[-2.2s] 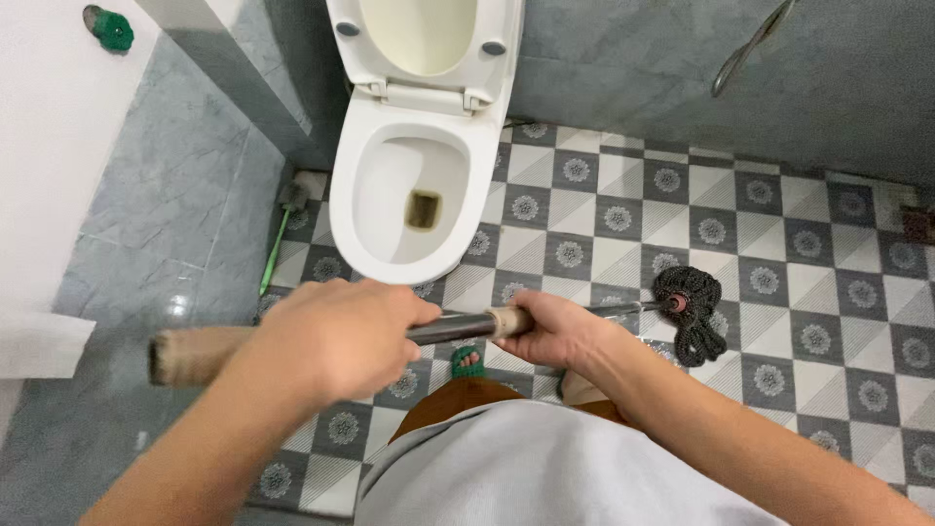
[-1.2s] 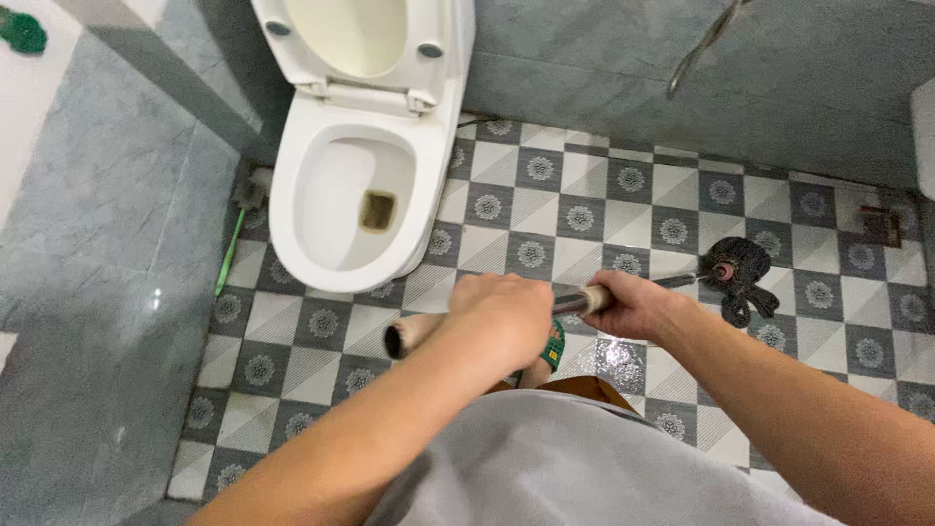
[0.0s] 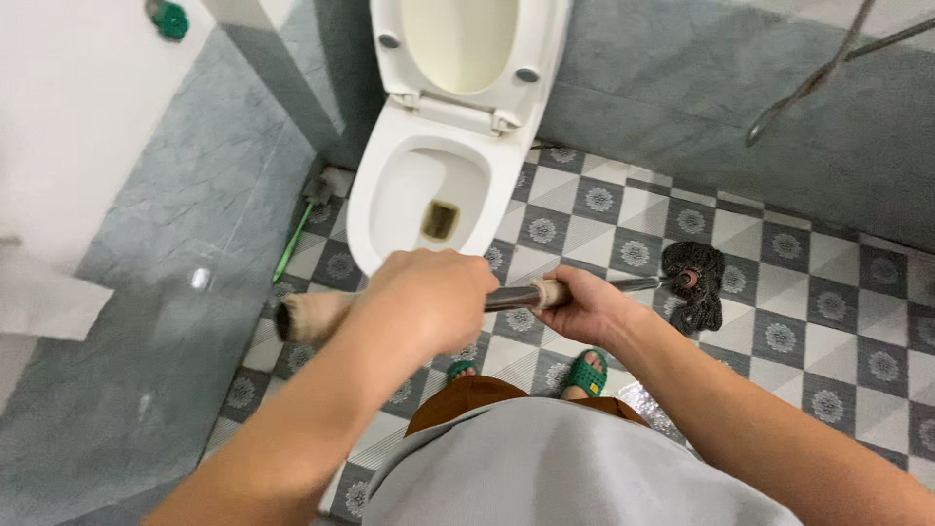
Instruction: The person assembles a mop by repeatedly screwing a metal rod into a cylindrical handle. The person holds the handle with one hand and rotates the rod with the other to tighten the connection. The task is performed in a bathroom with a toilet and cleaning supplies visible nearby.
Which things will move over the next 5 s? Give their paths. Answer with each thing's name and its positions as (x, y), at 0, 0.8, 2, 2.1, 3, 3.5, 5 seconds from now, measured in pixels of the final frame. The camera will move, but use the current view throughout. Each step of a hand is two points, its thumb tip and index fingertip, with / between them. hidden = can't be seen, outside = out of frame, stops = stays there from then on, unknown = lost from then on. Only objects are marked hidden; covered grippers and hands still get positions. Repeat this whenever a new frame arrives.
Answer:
string mop with metal handle: (545, 294) (712, 255) (418, 286) (412, 285) (654, 230) (778, 243) (628, 284)
left hand: (456, 318)/(474, 314) (676, 273)/(669, 276) (329, 356)/(356, 342) (325, 362)/(353, 340) (616, 236)/(616, 234) (768, 258)/(764, 246) (559, 289)/(582, 285)
right hand: (549, 273)/(540, 281) (695, 246)/(689, 256) (419, 267)/(417, 275) (414, 266)/(413, 274) (637, 219)/(631, 226) (751, 235)/(741, 242) (620, 270)/(612, 278)

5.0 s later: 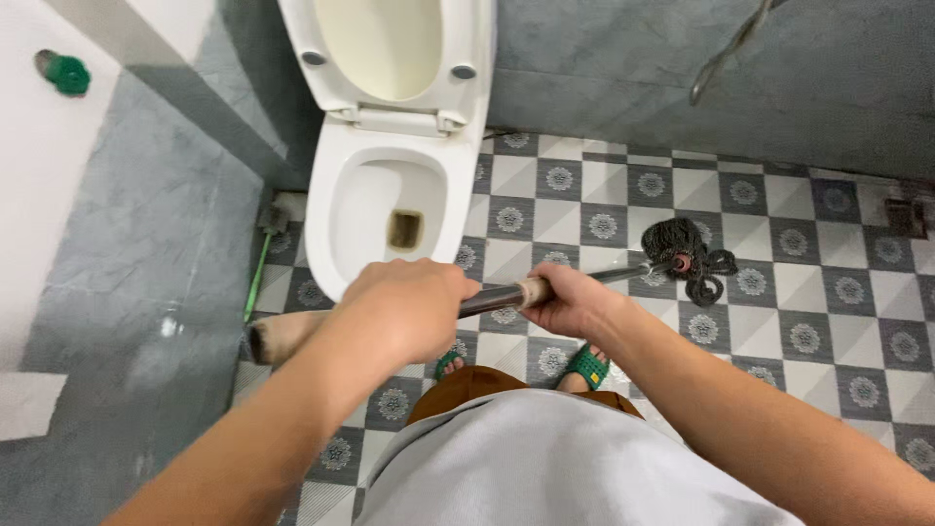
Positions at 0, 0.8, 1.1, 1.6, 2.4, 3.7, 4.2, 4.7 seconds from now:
string mop with metal handle: (529, 292) (714, 260) (676, 267) (576, 344) (688, 354) (640, 347) (672, 334) (878, 345)
left hand: (432, 325)/(464, 312) (680, 283)/(682, 279) (637, 290)/(634, 288) (485, 378)/(521, 344) (634, 369)/(649, 364) (579, 349)/(604, 323) (625, 309)/(640, 316) (878, 359)/(860, 340)
right hand: (532, 272)/(526, 281) (703, 247)/(696, 258) (666, 252)/(661, 259) (575, 324)/(561, 330) (670, 330)/(662, 337) (625, 330)/(610, 332) (655, 321)/(644, 326) (828, 331)/(825, 340)

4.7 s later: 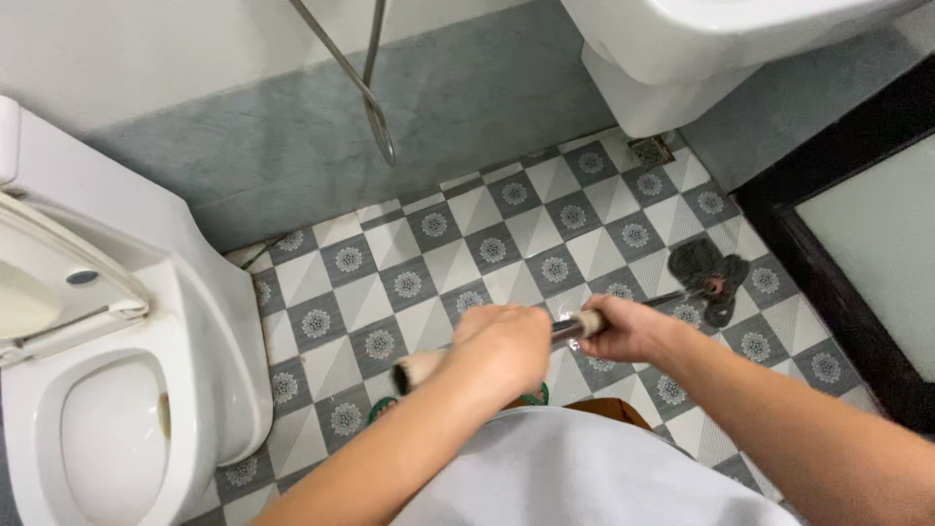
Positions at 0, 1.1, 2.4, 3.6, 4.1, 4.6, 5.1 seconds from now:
string mop with metal handle: (586, 323) (522, 375) (626, 299) (541, 371) (724, 330) (678, 321) (731, 192)
left hand: (530, 375)/(526, 354) (449, 470)/(459, 415) (588, 339)/(591, 339) (451, 408)/(472, 396) (685, 350)/(687, 340) (606, 348)/(615, 337) (558, 261)/(637, 190)
right hand: (582, 307)/(583, 315) (519, 341)/(514, 355) (610, 278)/(612, 286) (548, 336)/(542, 343) (712, 302)/(704, 308) (677, 291)/(670, 297) (730, 133)/(700, 145)

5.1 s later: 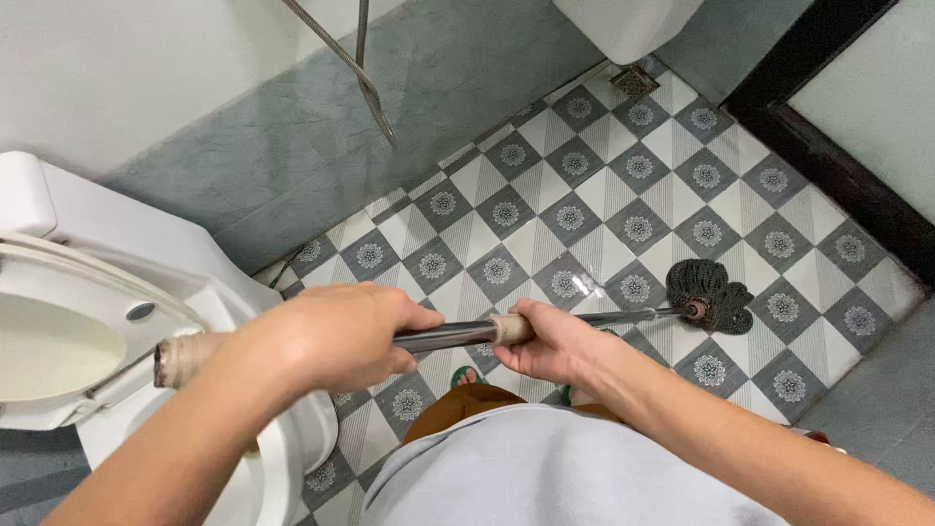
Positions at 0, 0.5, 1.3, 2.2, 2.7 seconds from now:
string mop with metal handle: (507, 329) (586, 382) (652, 411) (542, 490) (670, 478)
left hand: (410, 368)/(439, 332) (528, 387)/(540, 381) (609, 408)/(610, 407) (455, 485)/(479, 481) (613, 480)/(616, 471)
right hand: (513, 307)/(504, 318) (583, 373)/(578, 381) (649, 409)/(647, 416) (554, 485)/(545, 496) (669, 478)/(666, 486)

